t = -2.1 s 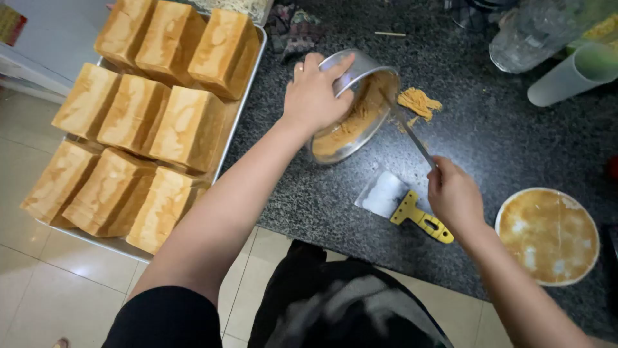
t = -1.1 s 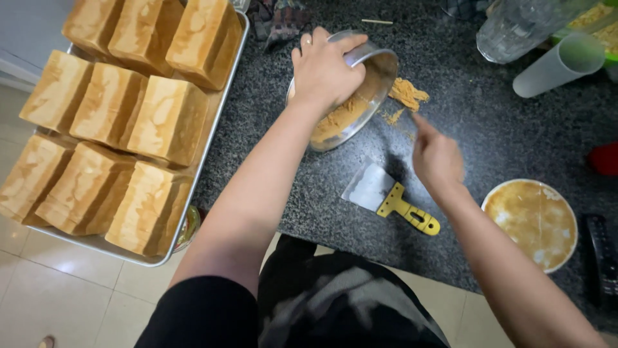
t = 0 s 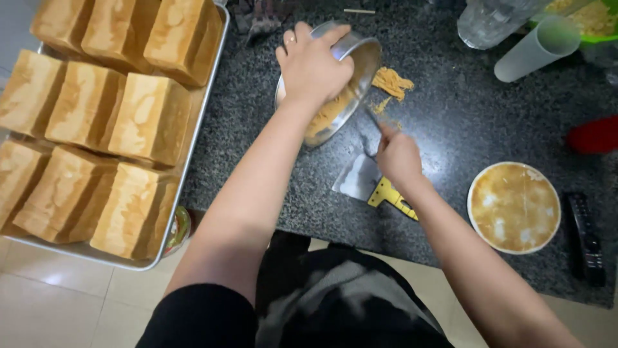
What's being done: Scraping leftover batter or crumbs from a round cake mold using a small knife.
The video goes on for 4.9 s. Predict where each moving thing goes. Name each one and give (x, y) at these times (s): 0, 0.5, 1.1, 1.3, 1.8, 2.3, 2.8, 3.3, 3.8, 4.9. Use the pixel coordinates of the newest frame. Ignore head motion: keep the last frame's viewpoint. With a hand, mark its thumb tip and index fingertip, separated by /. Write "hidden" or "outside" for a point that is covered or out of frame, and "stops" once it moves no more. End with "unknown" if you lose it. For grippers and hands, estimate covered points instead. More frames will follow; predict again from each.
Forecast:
small knife with dark handle: (375, 119) (385, 117) (389, 111) (378, 131) (380, 131) (394, 111) (397, 105) (397, 105) (395, 116) (386, 128)
left hand: (343, 61)/(343, 28) (341, 65)/(343, 33) (342, 68)/(345, 34) (344, 72)/(347, 37) (341, 66)/(343, 32) (345, 70)/(348, 36) (341, 67)/(345, 35) (341, 69)/(343, 37) (340, 69)/(341, 36) (334, 74)/(339, 38)
right hand: (387, 143)/(380, 129) (395, 135)/(389, 117) (404, 135)/(395, 116) (392, 148)/(383, 139) (394, 150)/(381, 136) (413, 137)/(403, 120) (415, 136)/(407, 113) (417, 137)/(410, 117) (416, 141)/(414, 148) (402, 150)/(396, 139)

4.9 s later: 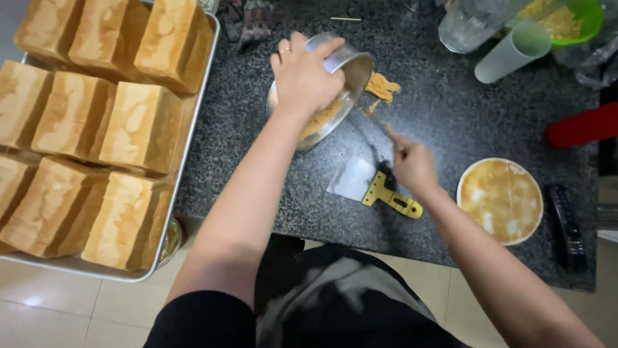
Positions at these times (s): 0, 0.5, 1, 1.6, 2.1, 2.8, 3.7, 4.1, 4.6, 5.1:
round metal cake mold: (323, 91) (325, 92) (327, 94) (396, 68) (390, 54) (306, 91) stops
small knife with dark handle: (382, 128) (370, 124) (419, 152) (462, 161) (459, 157) (372, 119) (360, 130) (365, 129) (360, 130) (351, 129)
left hand: (334, 75)/(338, 40) (321, 73)/(325, 39) (328, 88)/(323, 37) (406, 101)/(440, 92) (380, 106)/(394, 71) (306, 78)/(295, 42) (318, 72)/(312, 36) (323, 76)/(316, 39) (303, 75)/(299, 39) (301, 83)/(301, 44)
right hand: (398, 149)/(392, 139) (390, 157)/(386, 137) (429, 187)/(429, 169) (458, 196)/(461, 180) (453, 190)/(452, 182) (388, 142)/(387, 124) (379, 149)/(371, 143) (380, 147)/(374, 141) (377, 149)/(369, 143) (367, 149)/(366, 145)

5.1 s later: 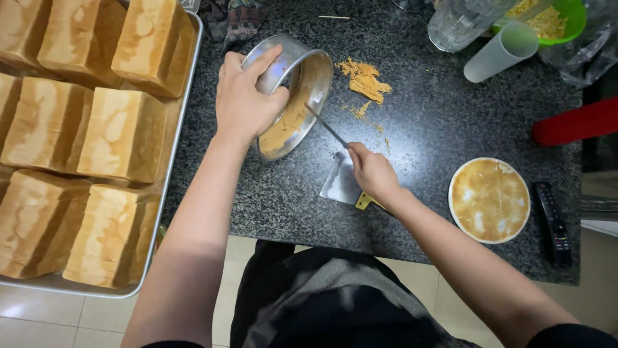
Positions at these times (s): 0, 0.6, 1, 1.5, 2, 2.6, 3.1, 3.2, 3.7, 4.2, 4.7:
small knife with dark handle: (335, 134) (328, 142) (319, 156) (311, 161) (325, 136) (343, 98) (354, 107) (351, 119) (345, 105) (327, 144) (338, 112)
left hand: (279, 92)/(278, 51) (284, 94)/(284, 52) (285, 101)/(287, 59) (277, 123)/(278, 76) (267, 119)/(263, 71) (272, 97)/(272, 53) (277, 85)/(279, 40) (271, 85)/(274, 41) (271, 91)/(271, 45) (276, 88)/(279, 45) (275, 95)/(276, 49)
right hand: (352, 155)/(350, 149) (343, 158)/(341, 163) (332, 174)/(328, 178) (327, 176)/(324, 175) (338, 156)/(336, 156) (357, 120)/(358, 112) (370, 129)/(367, 122) (364, 137)/(361, 132) (363, 131)/(358, 122) (340, 160)/(334, 159) (353, 133)/(351, 137)

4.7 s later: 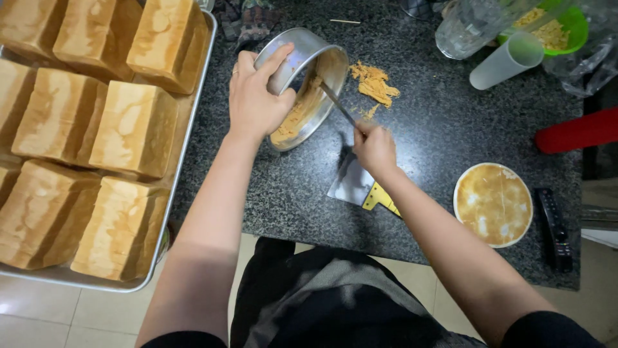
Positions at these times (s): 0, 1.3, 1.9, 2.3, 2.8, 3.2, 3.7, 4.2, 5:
small knife with dark handle: (346, 113) (346, 124) (365, 89) (362, 101) (347, 108) (341, 116) (332, 123) (340, 126) (355, 107)
left hand: (286, 93)/(290, 48) (284, 99)/(285, 53) (285, 94)/(287, 48) (280, 92)/(282, 46) (280, 92)/(278, 45) (284, 101)/(280, 56) (286, 101)/(280, 56) (286, 109)/(281, 61) (285, 110)/(282, 64)
right hand: (359, 135)/(357, 139) (364, 141)/(358, 129) (382, 111)/(377, 94) (378, 116)/(370, 106) (360, 123)/(351, 114) (352, 131)/(344, 126) (349, 142)/(345, 136) (353, 140)/(347, 134) (366, 121)/(361, 123)

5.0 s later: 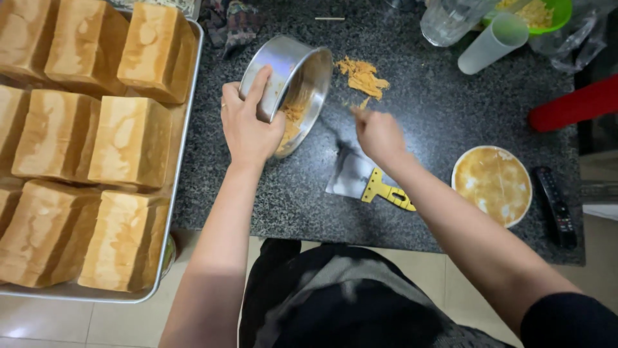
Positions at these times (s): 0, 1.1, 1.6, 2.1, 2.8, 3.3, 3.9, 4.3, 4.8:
round metal cake mold: (286, 95) (284, 106) (286, 108) (324, 51) (384, 50) (273, 82) (268, 125) (276, 119) (272, 110)
small knife with dark handle: (347, 106) (337, 132) (338, 143) (435, 150) (463, 156) (396, 158) (362, 141) (347, 153) (341, 114)
left hand: (277, 115)/(270, 70) (269, 132)/(261, 86) (275, 137)/(259, 93) (322, 101)/(272, 45) (359, 92)/(394, 79) (288, 149)/(227, 105) (288, 139)/(240, 91) (297, 96)/(279, 69) (297, 78)/(286, 58)
right hand: (358, 120)/(354, 121) (352, 145)/(345, 142) (352, 159)/(344, 151) (436, 180)/(437, 169) (456, 188)/(460, 178) (405, 183)/(403, 167) (378, 167)/(372, 155) (362, 169)/(362, 165) (353, 128)/(343, 110)

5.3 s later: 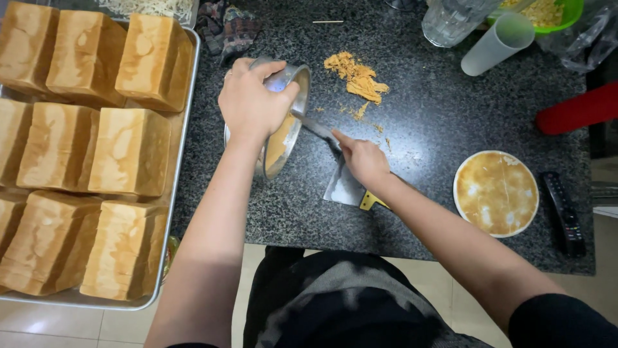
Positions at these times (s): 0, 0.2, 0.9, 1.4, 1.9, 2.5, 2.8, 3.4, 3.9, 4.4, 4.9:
round metal cake mold: (269, 116) (269, 116) (268, 118) (268, 119) (267, 118) (268, 119) (270, 120) (290, 75) (269, 92) (273, 110) (277, 97)
small knife with dark handle: (330, 137) (327, 140) (336, 130) (332, 135) (330, 150) (325, 184) (322, 195) (379, 151) (385, 153) (349, 135) (351, 108)
left hand: (293, 86)/(281, 68) (294, 86)/(282, 69) (291, 87)/(280, 71) (291, 90)/(279, 73) (289, 90)/(277, 72) (288, 93)/(277, 75) (286, 99)/(273, 80) (303, 100)/(283, 70) (282, 132)/(247, 97) (282, 97)/(265, 60) (293, 75)/(278, 43)
right hand: (345, 149)/(336, 131) (342, 153)/(333, 137) (350, 143)/(349, 138) (348, 148)/(352, 151) (341, 161)/(342, 168) (330, 191)/(328, 199) (324, 201)/(324, 210) (388, 182)/(385, 166) (394, 183)/(390, 164) (360, 151)/(356, 131) (372, 131)/(361, 110)

